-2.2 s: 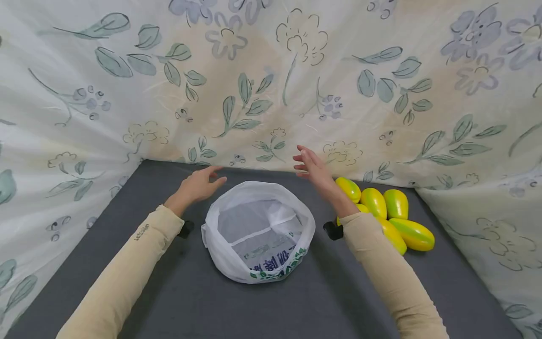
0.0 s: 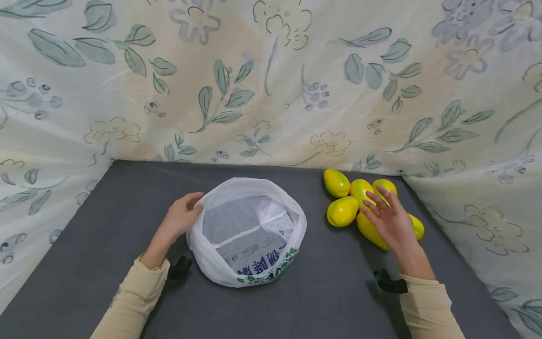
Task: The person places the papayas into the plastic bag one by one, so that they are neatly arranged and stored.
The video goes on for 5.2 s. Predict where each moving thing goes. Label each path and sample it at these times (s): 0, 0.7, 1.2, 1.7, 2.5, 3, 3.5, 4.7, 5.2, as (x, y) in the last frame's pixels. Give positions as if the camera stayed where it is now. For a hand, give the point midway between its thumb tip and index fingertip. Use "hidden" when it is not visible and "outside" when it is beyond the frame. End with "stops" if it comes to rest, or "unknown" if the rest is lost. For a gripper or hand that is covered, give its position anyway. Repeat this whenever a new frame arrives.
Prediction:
yellow papaya with green stripe: (416, 227) (416, 227) (416, 227) (416, 227) (402, 224) (404, 224) (408, 220) (362, 201) (321, 197)
right hand: (384, 188) (438, 204) (457, 216) (451, 220) (420, 219) (419, 222) (429, 220) (387, 200) (347, 192)

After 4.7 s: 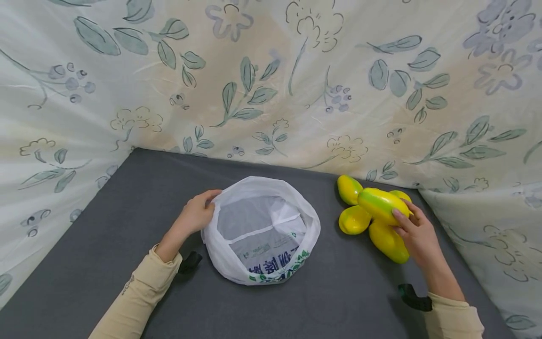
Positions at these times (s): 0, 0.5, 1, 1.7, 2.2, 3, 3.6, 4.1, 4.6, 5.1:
yellow papaya with green stripe: (384, 205) (347, 199) (313, 199) (286, 201) (271, 202) (256, 202) (247, 205) stops
right hand: (402, 206) (364, 195) (327, 193) (298, 196) (284, 197) (266, 194) (258, 196) (264, 196) (263, 196) (277, 189)

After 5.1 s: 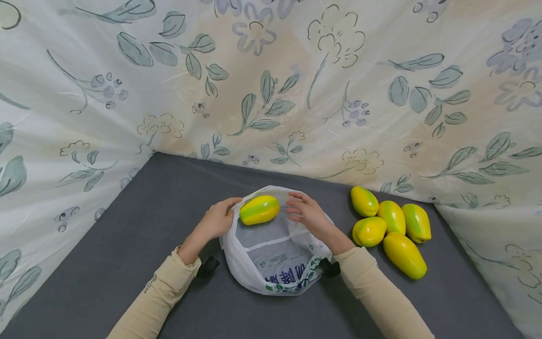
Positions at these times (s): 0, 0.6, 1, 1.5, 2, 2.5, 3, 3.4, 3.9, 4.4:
right hand: (291, 197) (319, 189) (334, 187) (354, 190) (377, 193) (402, 199) (427, 209) (437, 220) (439, 232) (429, 237)

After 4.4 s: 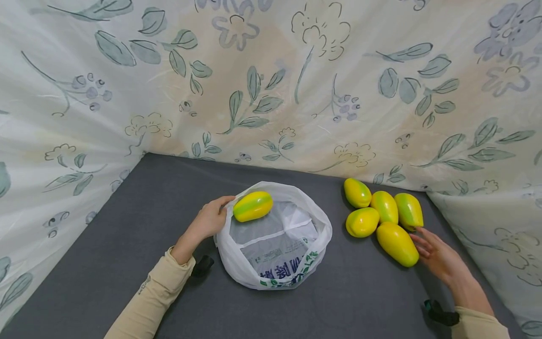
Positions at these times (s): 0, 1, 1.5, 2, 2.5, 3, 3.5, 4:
large yellow papaya: (397, 244) (397, 245) (397, 245) (399, 243) (393, 230) (377, 223) (359, 219) (341, 217)
right hand: (420, 227) (408, 237) (409, 237) (412, 235) (405, 225) (392, 220) (375, 215) (358, 211)

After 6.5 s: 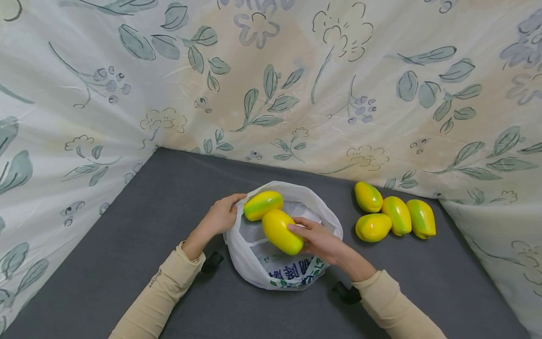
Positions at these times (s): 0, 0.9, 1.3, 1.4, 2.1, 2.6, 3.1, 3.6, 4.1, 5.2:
large yellow papaya: (283, 232) (263, 237) (261, 238) stops
right hand: (290, 224) (269, 229) (266, 229) (264, 229) (261, 229) (264, 230) (266, 229) (283, 223) (314, 215) (370, 210)

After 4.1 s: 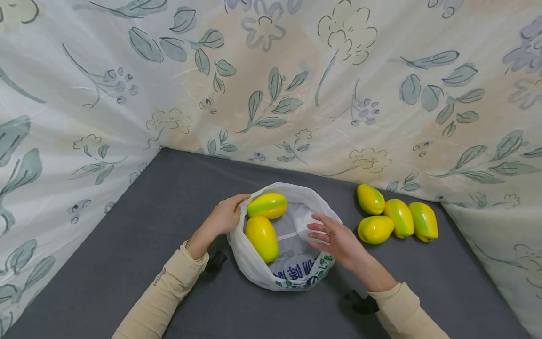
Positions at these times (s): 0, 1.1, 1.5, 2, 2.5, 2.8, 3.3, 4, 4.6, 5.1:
right hand: (317, 216) (373, 211) (389, 213) (402, 220) (408, 227) (406, 229) (398, 224) (388, 221) (385, 222) (394, 224)

